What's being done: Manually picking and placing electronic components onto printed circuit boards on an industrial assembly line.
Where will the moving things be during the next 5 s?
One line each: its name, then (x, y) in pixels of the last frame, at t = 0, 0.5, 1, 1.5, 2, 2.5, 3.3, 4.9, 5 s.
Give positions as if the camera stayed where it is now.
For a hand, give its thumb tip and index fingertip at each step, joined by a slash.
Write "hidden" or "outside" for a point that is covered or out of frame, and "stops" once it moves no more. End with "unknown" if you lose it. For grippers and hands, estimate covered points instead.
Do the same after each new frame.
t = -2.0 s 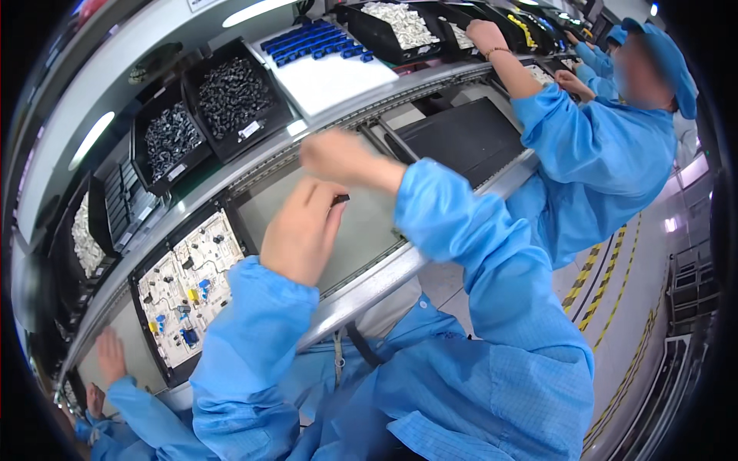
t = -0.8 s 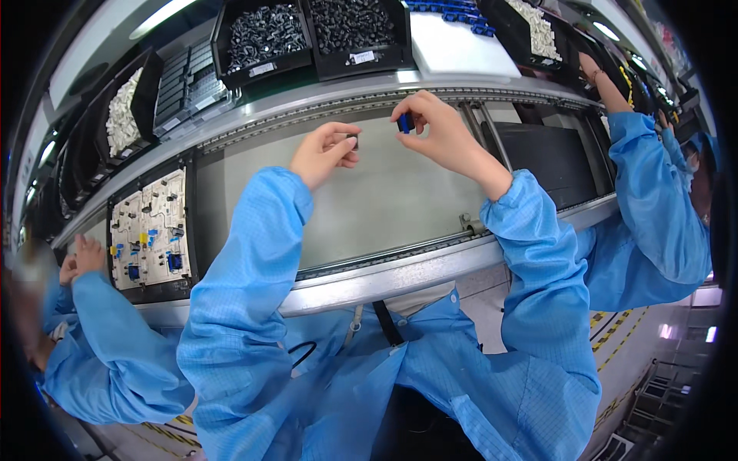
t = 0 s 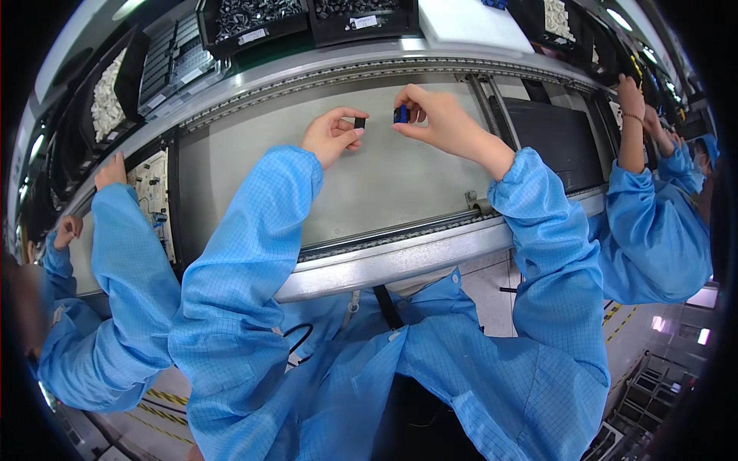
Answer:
small black block component: (360, 122) (365, 133) (359, 128) (360, 132) (362, 136) (365, 138) (315, 92) (300, 85) (303, 87)
blue and black transformer: (401, 114) (405, 108) (413, 104) (425, 107) (402, 110) (397, 119) (406, 33) outside outside
left hand: (362, 132)/(367, 118) (367, 138)/(368, 132) (362, 119)/(365, 120) (368, 133)/(374, 140) (362, 135)/(371, 132) (367, 140)/(377, 142) (314, 95)/(324, 87) (303, 92)/(309, 80) (301, 91)/(307, 80)
right hand: (399, 128)/(402, 109) (409, 120)/(398, 102) (412, 91)/(398, 97) (411, 85)/(415, 109) (402, 102)/(389, 102) (392, 127)/(381, 120) (393, 40)/(390, 37) (451, 0)/outside (451, 2)/outside

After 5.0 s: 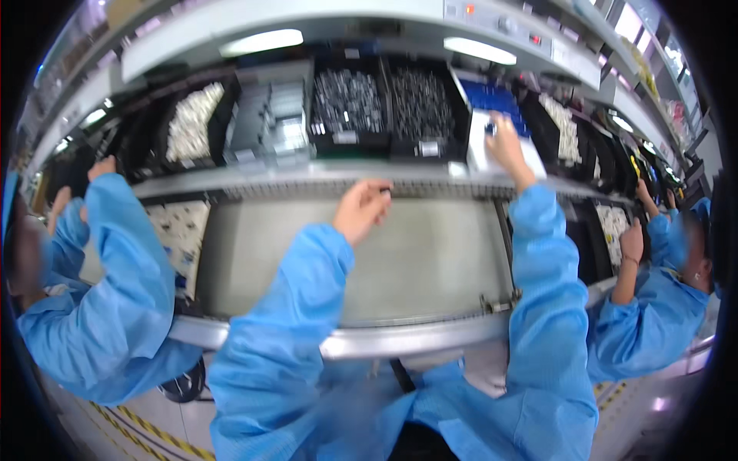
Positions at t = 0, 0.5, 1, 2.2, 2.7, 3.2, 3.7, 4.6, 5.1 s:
small black block component: (385, 190) hidden hidden hidden hidden (423, 231) (423, 237) (397, 219) hidden
blue and black transformer: (490, 129) (516, 122) hidden (488, 128) (496, 184) (538, 205) (485, 207) (400, 255) (384, 243)
left hand: (386, 193)/(387, 185) (382, 191)/(385, 189) (392, 211)/(407, 208) (396, 221)/(406, 216) (408, 216)/(413, 210) (426, 222)/(427, 225) (428, 229)/(430, 234) (408, 217)/(412, 219) (378, 207)/(395, 216)
right hand: (485, 133)/(488, 109) (507, 122)/(512, 117) (513, 170)/(507, 176) (480, 132)/(482, 124) (493, 190)/(492, 179) (531, 208)/(534, 203) (483, 217)/(486, 208) (385, 261)/(392, 264) (375, 254)/(376, 234)

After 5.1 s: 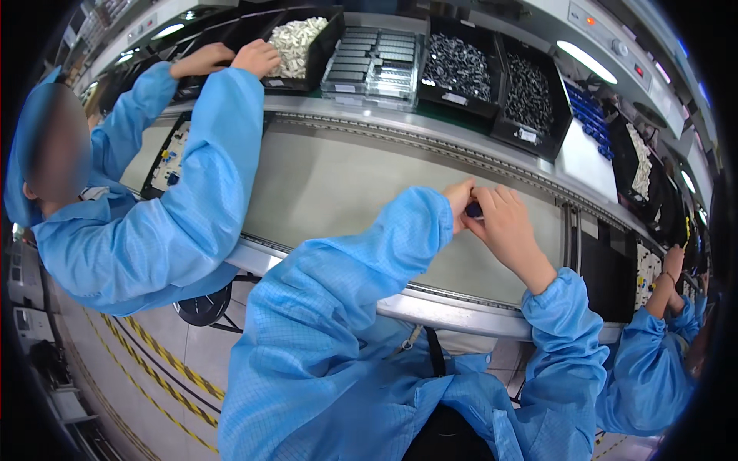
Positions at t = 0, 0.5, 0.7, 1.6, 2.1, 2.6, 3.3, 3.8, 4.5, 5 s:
small black block component: hidden hidden hidden hidden hidden hidden hidden (518, 244) (540, 228) (521, 239)
blue and black transformer: (474, 209) hidden hidden hidden hidden hidden (500, 255) (508, 254) (506, 240) (506, 251)
left hand: (473, 174)/(486, 188) (279, 137)/(274, 142) (229, 114)/(227, 122) (239, 114)/(240, 114) (251, 100)/(253, 94) (272, 115)/(272, 114) (510, 223)/(509, 255) (520, 228)/(522, 251) (518, 233)/(507, 245) (515, 233)/(513, 244)
right hand: (469, 215)/(477, 195) (294, 35)/(293, 31) (289, 42)/(287, 40) (286, 35)/(284, 28) (279, 33)/(284, 25) (279, 38)/(280, 30) (512, 236)/(514, 218) (524, 247)/(520, 229) (538, 231)/(537, 223) (520, 245)/(522, 237)

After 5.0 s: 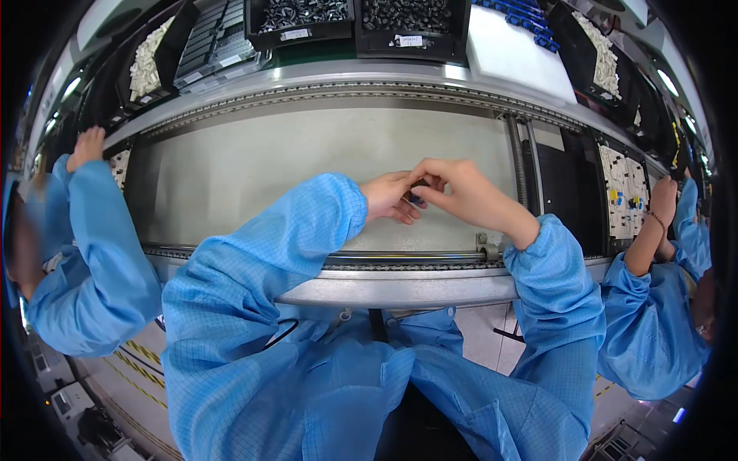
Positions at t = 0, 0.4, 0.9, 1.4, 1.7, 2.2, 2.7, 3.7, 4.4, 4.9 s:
small black block component: (420, 184) (425, 185) (421, 188) (422, 171) (429, 167) (447, 176) (449, 182) (453, 194) (451, 190) (454, 216)
blue and black transformer: (415, 199) (428, 193) (447, 185) (527, 147) (627, 182) (629, 210) (624, 204) (616, 203) (614, 200) (624, 218)
left hand: (421, 175)/(427, 187) (426, 155)/(449, 187) (435, 175)/(449, 184) (429, 157)/(440, 169) (439, 153)/(447, 167) (451, 182)/(457, 174) (447, 182)/(453, 177) (449, 194)/(453, 188) (450, 191)/(454, 186) (453, 218)/(457, 210)
right hand: (419, 194)/(420, 182) (425, 190)/(426, 175) (436, 195)/(437, 177) (518, 146)/(519, 144) (631, 175)/(621, 175) (624, 207)/(628, 208) (621, 203)/(624, 197) (614, 204)/(615, 198) (611, 201)/(616, 195) (622, 220)/(626, 211)

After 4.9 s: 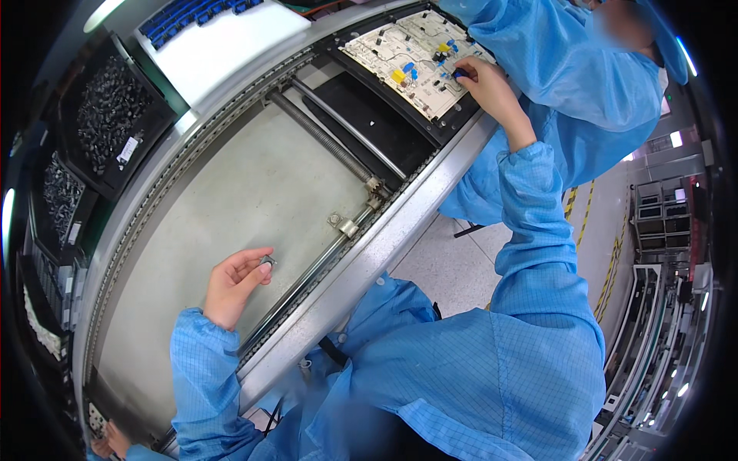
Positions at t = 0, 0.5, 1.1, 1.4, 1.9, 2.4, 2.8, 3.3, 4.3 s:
small black block component: (268, 262) (270, 259) (269, 258) (264, 259) (270, 233) (397, 135) (375, 143) (309, 192) (204, 218)
blue and black transformer: (460, 74) (456, 76) (452, 77) (445, 80) (439, 79) (440, 81) (420, 94) (371, 134) (317, 197)
circuit board in black carrier: (414, 62) (414, 62) (414, 62) (414, 62) (414, 62) (410, 68) (389, 85) (328, 138) (254, 210)
left hand: (265, 268)/(269, 250) (266, 263)/(270, 247) (265, 265)/(267, 248) (260, 265)/(262, 254) (276, 238)/(274, 228) (399, 154)/(401, 143) (379, 174)/(377, 163) (296, 256)/(290, 243) (171, 293)/(163, 280)
right hand: (459, 78)/(457, 65) (453, 81)/(450, 66) (449, 82)/(446, 67) (444, 84)/(439, 67) (439, 83)/(435, 68) (446, 91)/(442, 76) (430, 113)/(427, 94) (370, 181)/(358, 161) (282, 271)/(255, 261)

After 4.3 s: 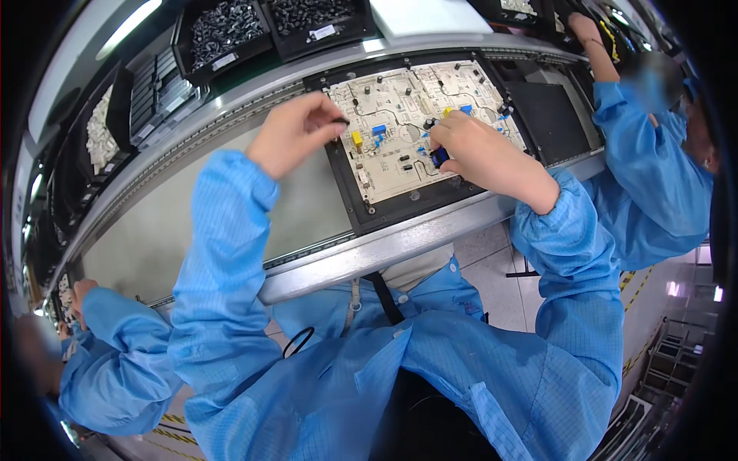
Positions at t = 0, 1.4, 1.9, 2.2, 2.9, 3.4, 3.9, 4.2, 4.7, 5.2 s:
small black block component: (341, 122) (338, 111) (327, 117) stops
blue and black transformer: (441, 157) (426, 167) (426, 167) (426, 167) (426, 167) (426, 167) (426, 167) (426, 167) hidden hidden
small black capacitor: hidden hidden (387, 95) (380, 98) (366, 104) stops
small black block component: hidden hidden hidden hidden hidden hidden (227, 119) (266, 133) (278, 142) (282, 141)
black cylindrical capacitor: hidden hidden hidden hidden hidden hidden hidden (361, 174) (364, 194) (360, 194)
left hand: (338, 132)/(335, 119) (325, 111)/(327, 104) (203, 60)/(198, 54) (165, 104)/(155, 97) (143, 107)/(134, 107) (134, 100)/(126, 102) (219, 123)/(219, 116) (262, 142)/(261, 131) (274, 144)/(273, 136) (276, 142)/(276, 134)
right hand: (448, 165)/(438, 144) (338, 25)/(336, 21) (373, 91)/(368, 85) (373, 96)/(365, 90) (229, 33)/(229, 32) (215, 43)/(221, 40) (271, 76)/(271, 70) (371, 178)/(362, 165) (372, 199)/(361, 187) (369, 199)/(361, 188)

